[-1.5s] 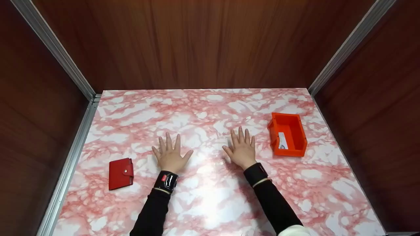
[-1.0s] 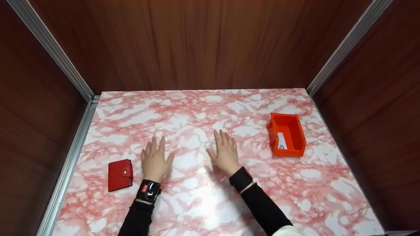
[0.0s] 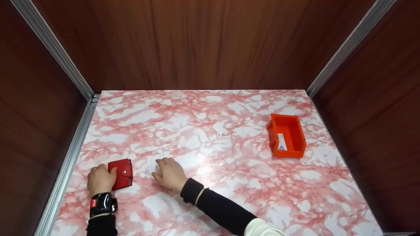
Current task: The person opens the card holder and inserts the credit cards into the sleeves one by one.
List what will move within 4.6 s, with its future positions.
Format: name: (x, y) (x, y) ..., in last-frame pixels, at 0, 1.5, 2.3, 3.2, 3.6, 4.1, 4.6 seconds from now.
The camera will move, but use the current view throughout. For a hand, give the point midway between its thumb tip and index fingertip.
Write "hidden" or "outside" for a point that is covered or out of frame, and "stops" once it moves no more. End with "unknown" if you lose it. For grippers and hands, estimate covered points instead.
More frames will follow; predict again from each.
red leather card holder: (121, 174) (120, 174) (143, 169) (188, 154) (204, 150) (212, 147) (213, 147)
left hand: (114, 167) (115, 169) (137, 163) (183, 149) (198, 144) (207, 141) (208, 142)
right hand: (159, 165) (148, 175) (158, 161) (200, 148) (215, 144) (223, 142) (224, 143)

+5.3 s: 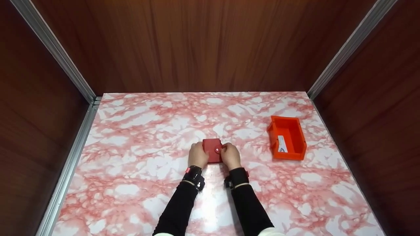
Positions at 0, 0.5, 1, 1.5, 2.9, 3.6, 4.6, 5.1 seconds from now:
right hand: (225, 146) (222, 147) (221, 148) (223, 147) (228, 145) (232, 144) (234, 148) (234, 148)

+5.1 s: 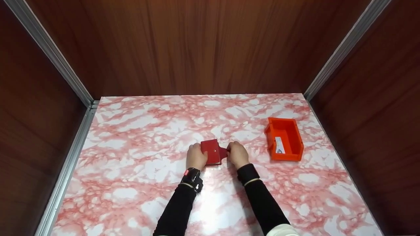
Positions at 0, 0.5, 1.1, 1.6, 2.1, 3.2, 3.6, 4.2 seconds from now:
left hand: (207, 147) (217, 145) (219, 149) (216, 149) (210, 147) (217, 149) (213, 150) (204, 147)

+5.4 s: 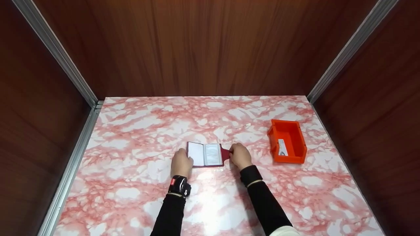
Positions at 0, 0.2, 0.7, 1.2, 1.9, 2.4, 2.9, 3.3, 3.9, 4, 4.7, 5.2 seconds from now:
right hand: (234, 151) (234, 152) (234, 151) (234, 151) (229, 147) (223, 145) (221, 146) (221, 146) (220, 147) (220, 148) (211, 150) (208, 153)

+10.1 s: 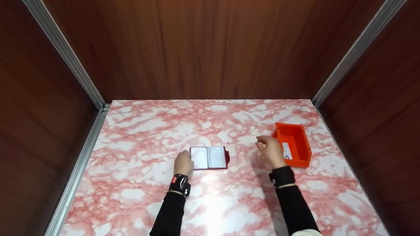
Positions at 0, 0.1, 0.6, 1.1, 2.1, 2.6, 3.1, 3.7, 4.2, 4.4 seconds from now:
right hand: (260, 138) (265, 137) (288, 134) (292, 137) (289, 149) (289, 147) (291, 144) (290, 144) (291, 147) (293, 147)

